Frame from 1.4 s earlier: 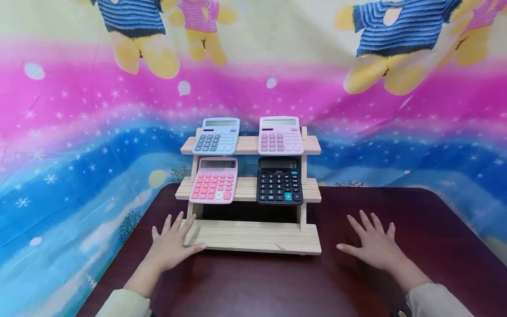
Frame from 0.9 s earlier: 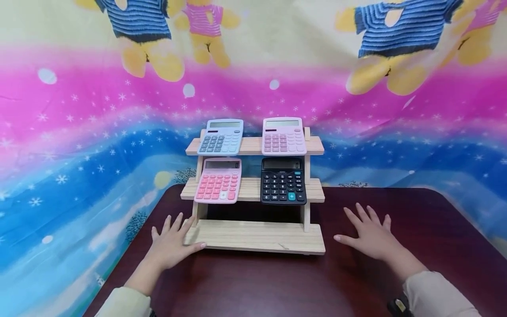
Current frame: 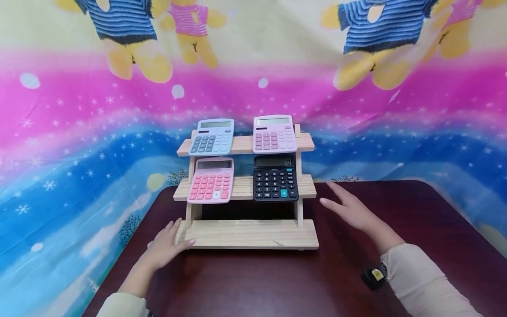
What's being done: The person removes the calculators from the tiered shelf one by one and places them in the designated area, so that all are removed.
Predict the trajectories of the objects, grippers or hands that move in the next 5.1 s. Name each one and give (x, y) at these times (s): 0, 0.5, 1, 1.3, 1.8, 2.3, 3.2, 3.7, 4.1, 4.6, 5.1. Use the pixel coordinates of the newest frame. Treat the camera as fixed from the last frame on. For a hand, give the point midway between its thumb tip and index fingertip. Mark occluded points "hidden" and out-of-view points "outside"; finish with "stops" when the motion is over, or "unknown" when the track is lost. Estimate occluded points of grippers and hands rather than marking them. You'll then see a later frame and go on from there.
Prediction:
pale pink calculator: (274, 134) (274, 134) (274, 134) (274, 134) (274, 134) (274, 134) (276, 135) (278, 132) (291, 132) (315, 138) (334, 148)
left hand: (188, 229) (184, 228) (182, 230) (183, 231) (180, 231) (181, 232) stops
right hand: (327, 189) (319, 167) (308, 154) (303, 148) (299, 143) (296, 142) (298, 145) (303, 144) (318, 145) (344, 152) (363, 162)

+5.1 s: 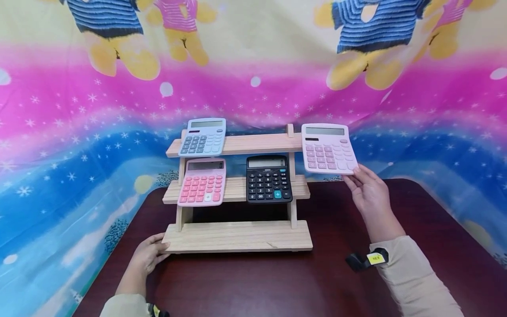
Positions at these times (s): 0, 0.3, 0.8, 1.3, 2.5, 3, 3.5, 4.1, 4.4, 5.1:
pale pink calculator: (329, 149) (337, 156) (345, 172) (339, 188) (328, 203) (326, 203) (326, 206) stops
right hand: (357, 163) (368, 172) (375, 190) (365, 202) (352, 213) (352, 215) (352, 221) (358, 225) (361, 218) (332, 196)

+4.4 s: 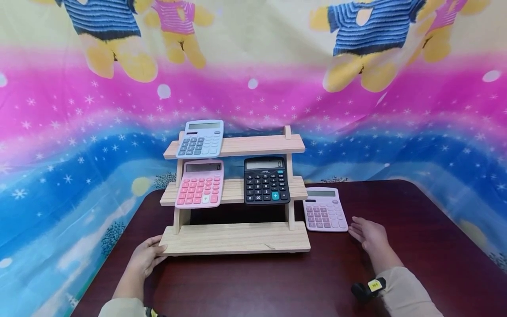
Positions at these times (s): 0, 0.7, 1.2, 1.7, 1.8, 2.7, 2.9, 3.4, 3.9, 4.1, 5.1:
right hand: (358, 218) (329, 197) (298, 184) (276, 180) (273, 177) (240, 163) (235, 160) (224, 155) (216, 154) stops

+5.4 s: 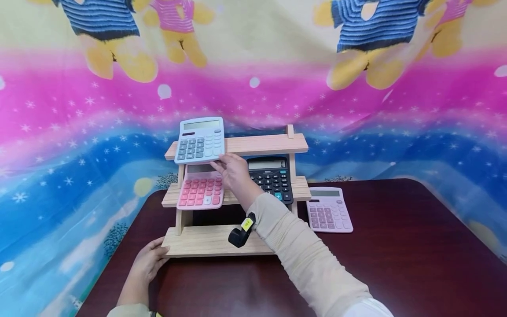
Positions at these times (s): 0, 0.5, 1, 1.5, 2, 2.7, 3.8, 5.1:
light blue calculator: (200, 141) (209, 142) (219, 139) (237, 142) (260, 151) (296, 160) (346, 178) (378, 206)
right hand: (220, 153) (230, 155) (243, 155) (264, 159) (287, 168) (324, 180) (377, 200) (406, 225)

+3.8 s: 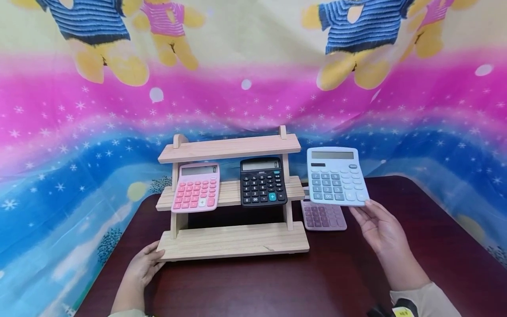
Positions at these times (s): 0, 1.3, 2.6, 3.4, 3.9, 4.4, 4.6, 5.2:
light blue calculator: (337, 176) (368, 203) (370, 205) (372, 207) stops
right hand: (367, 197) (396, 221) (397, 217) (406, 224) (409, 226) (397, 221) (384, 217) (357, 212)

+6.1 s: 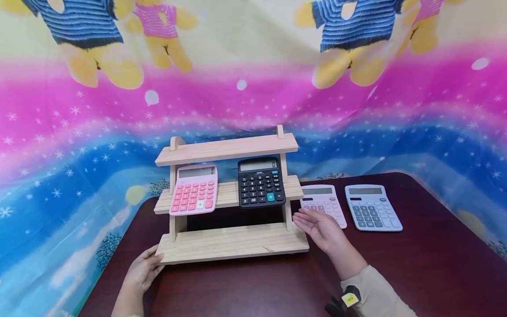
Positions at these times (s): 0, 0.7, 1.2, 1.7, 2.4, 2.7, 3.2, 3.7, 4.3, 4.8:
black calculator: (261, 181) (261, 181) (261, 181) (261, 182) (263, 185) (265, 187) (267, 191) (277, 194) (294, 204) (317, 210)
right hand: (305, 210) (286, 202) (283, 201) (282, 198) (289, 202) (293, 205) (297, 209) (307, 214) (326, 223) (351, 233)

